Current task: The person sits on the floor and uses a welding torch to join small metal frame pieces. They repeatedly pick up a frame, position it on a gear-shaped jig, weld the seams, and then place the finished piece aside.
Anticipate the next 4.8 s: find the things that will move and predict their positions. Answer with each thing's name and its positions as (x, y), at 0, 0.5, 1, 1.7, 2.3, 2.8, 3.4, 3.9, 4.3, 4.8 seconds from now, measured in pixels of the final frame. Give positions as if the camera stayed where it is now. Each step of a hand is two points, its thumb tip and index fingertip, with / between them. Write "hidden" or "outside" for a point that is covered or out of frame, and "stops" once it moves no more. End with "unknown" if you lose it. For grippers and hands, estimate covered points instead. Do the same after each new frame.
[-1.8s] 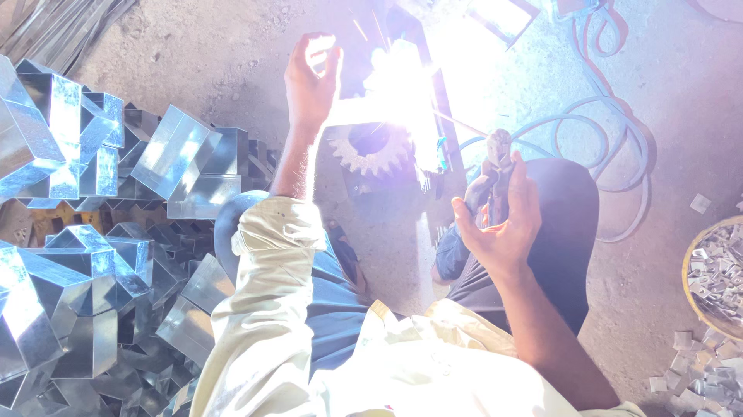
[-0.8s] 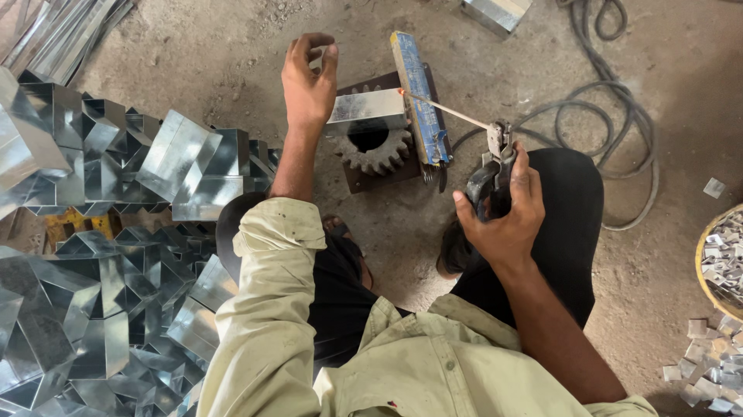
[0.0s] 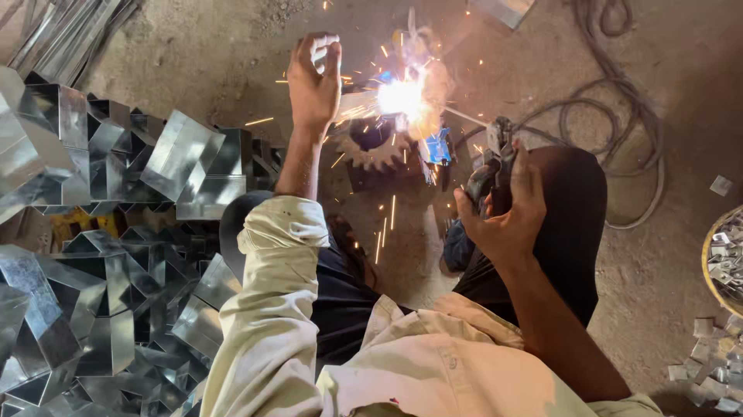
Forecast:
welding electrode holder with rod: (497, 170) (509, 171) (506, 172) (488, 174) (481, 174) (489, 171) (489, 170) (507, 169) (505, 168) (502, 176)
rectangular sheet-metal frame: (367, 105) (367, 105) (357, 108) (352, 94) (353, 96) (353, 96) (354, 91) (354, 93) (352, 108) (348, 107)
left hand: (335, 44)/(334, 38) (313, 37)/(311, 25) (373, 119)/(359, 97) (349, 93)/(350, 93) (327, 93)/(331, 105) (326, 99)/(331, 103) (330, 100)/(330, 98) (322, 99)/(334, 107) (340, 95)/(345, 100) (359, 115)/(367, 104)
right hand: (460, 191)/(520, 138) (468, 187)/(537, 146) (464, 187)/(531, 142) (454, 194)/(514, 143) (450, 195)/(505, 144) (457, 191)/(514, 140) (454, 191)/(513, 139) (466, 187)/(531, 143) stops

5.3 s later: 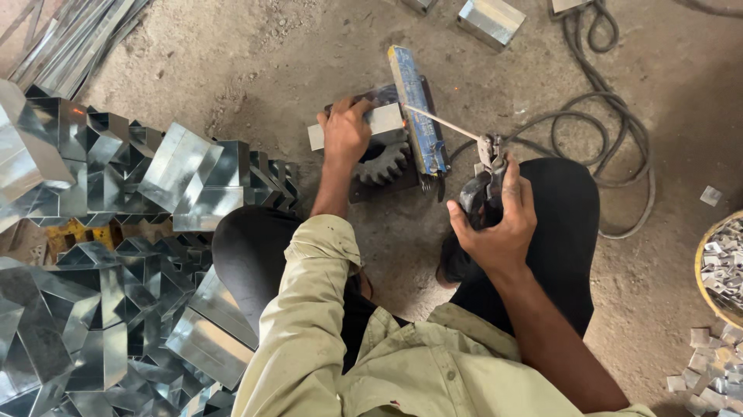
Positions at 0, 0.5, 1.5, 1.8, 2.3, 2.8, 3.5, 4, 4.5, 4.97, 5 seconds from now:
welding electrode holder with rod: (488, 184) (488, 183) (498, 185) (493, 186) (493, 187) (485, 192) (489, 190) (486, 190) (490, 190) (512, 188) (514, 188)
rectangular sheet-metal frame: (356, 126) (364, 122) (364, 122) (361, 123) (358, 99) (358, 108) stops
left hand: (359, 123)/(370, 106) (335, 69)/(340, 63) (307, 61)/(318, 51) (382, 130)/(353, 78) (355, 92)/(348, 88) (352, 103)/(339, 116) (305, 101)/(310, 107) (301, 101)/(310, 101) (307, 98)/(313, 91) (309, 106)/(312, 108) (311, 108)/(312, 112)
right hand: (453, 204)/(512, 153) (454, 201)/(510, 154) (459, 201)/(525, 158) (457, 202)/(519, 157) (457, 204)/(518, 159) (453, 212)/(509, 163) (456, 209)/(514, 161) (455, 212)/(508, 162) (459, 209)/(516, 160) (472, 205)/(537, 160) (473, 204)/(540, 159)

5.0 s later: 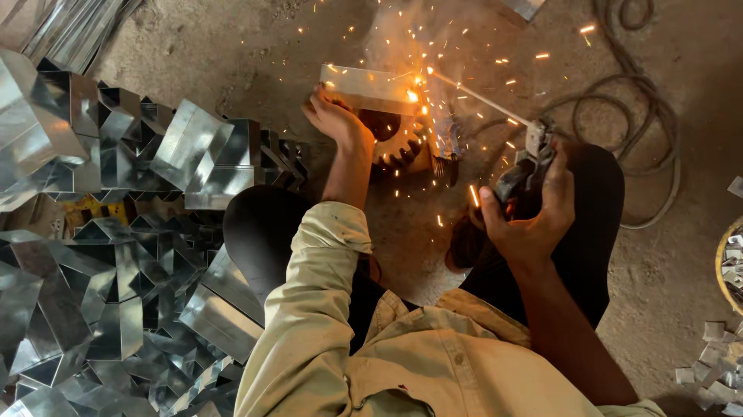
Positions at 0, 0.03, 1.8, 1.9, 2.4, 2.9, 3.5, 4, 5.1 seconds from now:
welding electrode holder with rod: (528, 171) (530, 171) hidden (534, 144) (512, 148) (491, 155) stops
rectangular sheet-metal frame: (190, 145) (190, 145) (193, 143) (188, 122) (340, 96) (363, 89) (371, 86) stops
left hand: (317, 88)/(320, 90) (319, 90)/(320, 94) (220, 125)/(191, 112) (226, 116)/(194, 98) (364, 105)/(367, 65) (381, 107)/(382, 64) (347, 69)/(336, 38) (354, 68)/(342, 36) (360, 72)/(352, 42)
right hand: (486, 189)/(556, 141) (487, 188)/(558, 140) (484, 178)/(540, 141) (482, 181)/(540, 140) (466, 173)/(543, 123) (457, 179)/(518, 134) (457, 181)/(514, 143) (457, 181)/(511, 141) (458, 180)/(507, 141)

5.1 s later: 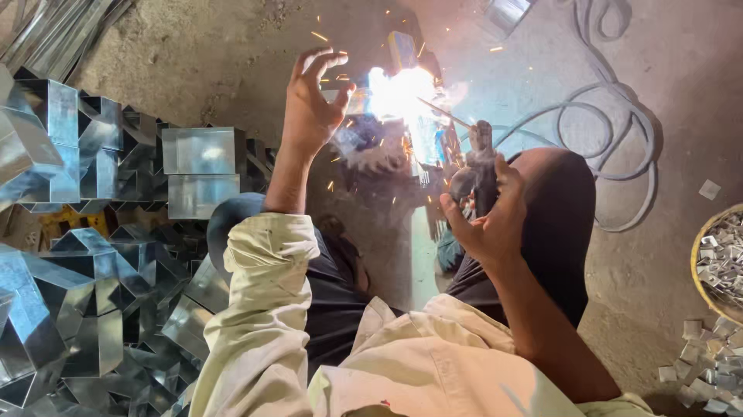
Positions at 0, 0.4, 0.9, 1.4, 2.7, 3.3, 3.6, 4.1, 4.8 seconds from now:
welding electrode holder with rod: (477, 173) (493, 168) (492, 172) (485, 180) (477, 183) (472, 178) (471, 178) (474, 178) (490, 174)
rectangular sheet-metal frame: (362, 102) (362, 102) (355, 103) (348, 90) hidden (352, 92) stops
left hand: (348, 87)/(341, 58) (306, 63)/(285, 29) (366, 115)/(356, 86) (345, 88)/(331, 79) (243, 59)/(246, 66) (247, 59)/(250, 65) (249, 59)/(252, 65) (255, 54)/(258, 66) (322, 86)/(327, 88)
right hand: (446, 196)/(494, 159) (454, 191)/(513, 159) (452, 194)/(515, 162) (448, 200)/(506, 170) (447, 203)/(489, 165) (442, 201)/(491, 165) (440, 200)/(491, 167) (443, 200)/(490, 161) (453, 196)/(512, 163)

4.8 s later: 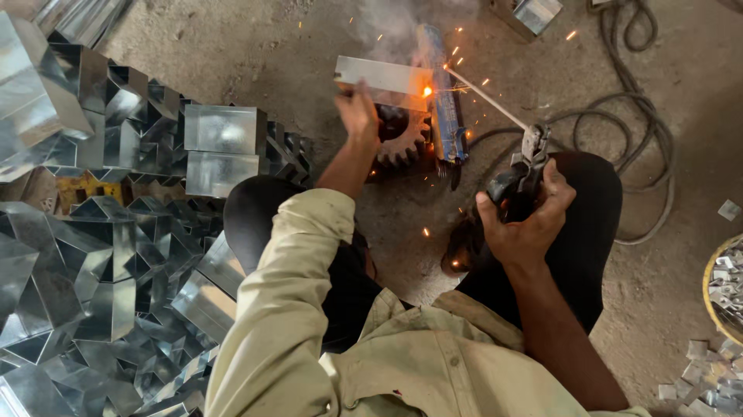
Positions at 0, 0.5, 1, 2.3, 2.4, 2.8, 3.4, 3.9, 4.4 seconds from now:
welding electrode holder with rod: (524, 176) (526, 178) (522, 179) (510, 179) (510, 178) (514, 180) (528, 178) (519, 178) (498, 179)
rectangular sheet-metal frame: (383, 82) (385, 100) (378, 96) (386, 107) (386, 107) (388, 108) (390, 109) (383, 82) (380, 88)
left hand: (355, 74)/(358, 77) (391, 84)/(388, 84) (384, 94)/(395, 80) (361, 42)/(365, 33) (362, 40)/(366, 34) (353, 34)/(359, 24) (402, 122)/(401, 84) (379, 80)/(370, 74) (377, 86)/(357, 92)
right hand: (482, 195)/(548, 167) (484, 195)/(547, 170) (480, 197)/(543, 171) (473, 202)/(526, 164) (473, 200)/(527, 163) (479, 199)/(538, 168) (485, 196)/(553, 168) (478, 199)/(544, 168) (465, 200)/(519, 169)

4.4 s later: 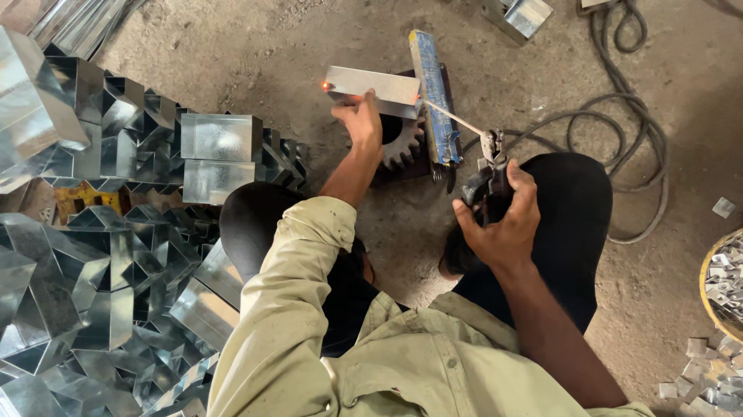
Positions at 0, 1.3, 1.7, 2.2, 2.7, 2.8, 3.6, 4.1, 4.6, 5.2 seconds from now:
welding electrode holder with rod: (490, 181) (485, 178) (489, 178) (499, 179) (523, 184) (529, 186) (547, 181) (544, 182) (542, 185) (527, 162)
rectangular sheet-metal frame: (373, 91) (374, 89) (374, 89) (374, 89) (372, 90) (371, 91) (452, 88) stops
left hand: (370, 90)/(351, 96) (306, 55)/(301, 61) (310, 50)/(303, 57) (298, 63)/(285, 62) (343, 86)/(346, 91) (343, 81)/(345, 81) outside outside outside outside
right hand: (457, 202)/(509, 170) (453, 201)/(504, 169) (456, 201)/(504, 164) (461, 198)/(514, 165) (476, 200)/(547, 178) (480, 200)/(554, 182) (500, 195)/(571, 184) (498, 195)/(565, 179) (495, 199)/(562, 178) (496, 190)/(583, 165)

